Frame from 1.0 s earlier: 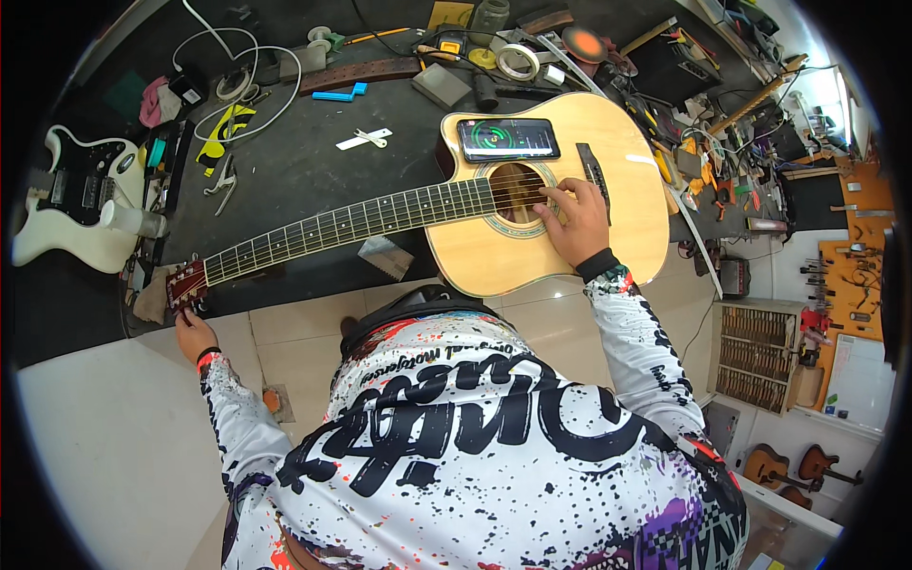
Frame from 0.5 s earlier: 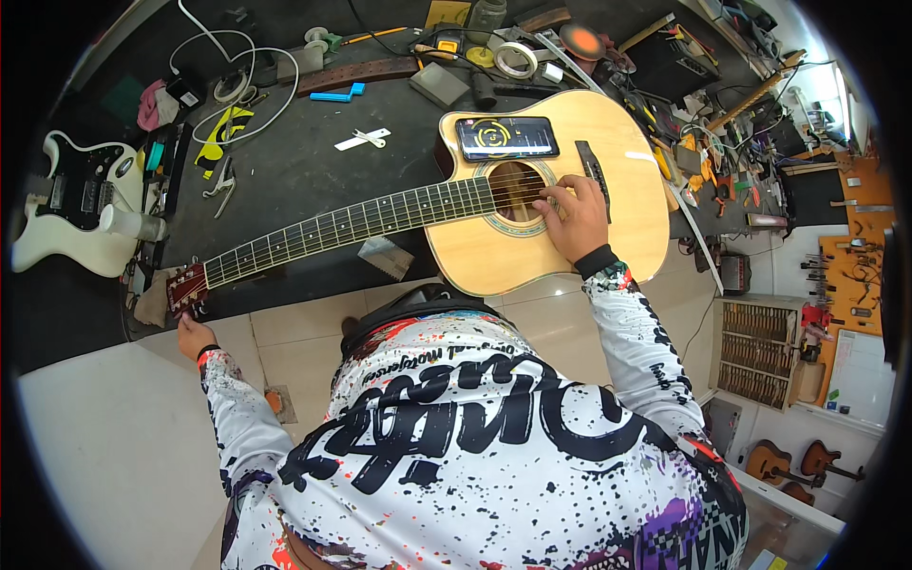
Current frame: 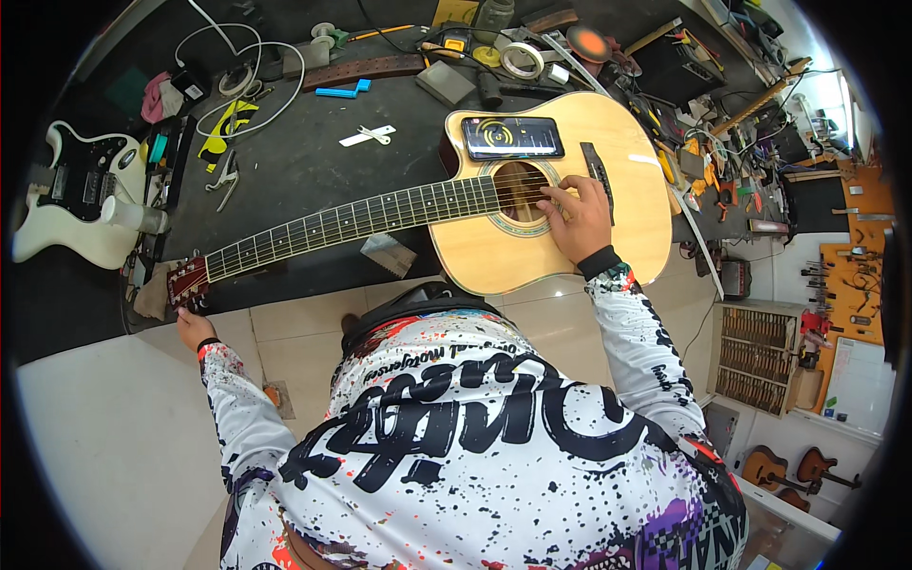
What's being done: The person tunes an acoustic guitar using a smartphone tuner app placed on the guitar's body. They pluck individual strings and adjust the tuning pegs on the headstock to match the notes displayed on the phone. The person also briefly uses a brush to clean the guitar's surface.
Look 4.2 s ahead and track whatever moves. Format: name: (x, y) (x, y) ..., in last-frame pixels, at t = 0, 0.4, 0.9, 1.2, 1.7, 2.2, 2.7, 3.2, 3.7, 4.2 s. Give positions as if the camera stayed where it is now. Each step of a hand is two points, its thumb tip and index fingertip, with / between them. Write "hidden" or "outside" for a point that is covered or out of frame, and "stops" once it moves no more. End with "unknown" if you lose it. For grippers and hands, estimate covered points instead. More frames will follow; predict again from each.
left hand: (180, 306)/(184, 311) (179, 308)/(187, 305) (188, 307)/(180, 311) (188, 308)/(184, 312) (181, 307)/(185, 309) (178, 313)/(188, 308) (180, 313)/(188, 312) (189, 309)/(183, 314) (189, 312)/(181, 314) (166, 257)/(167, 259)

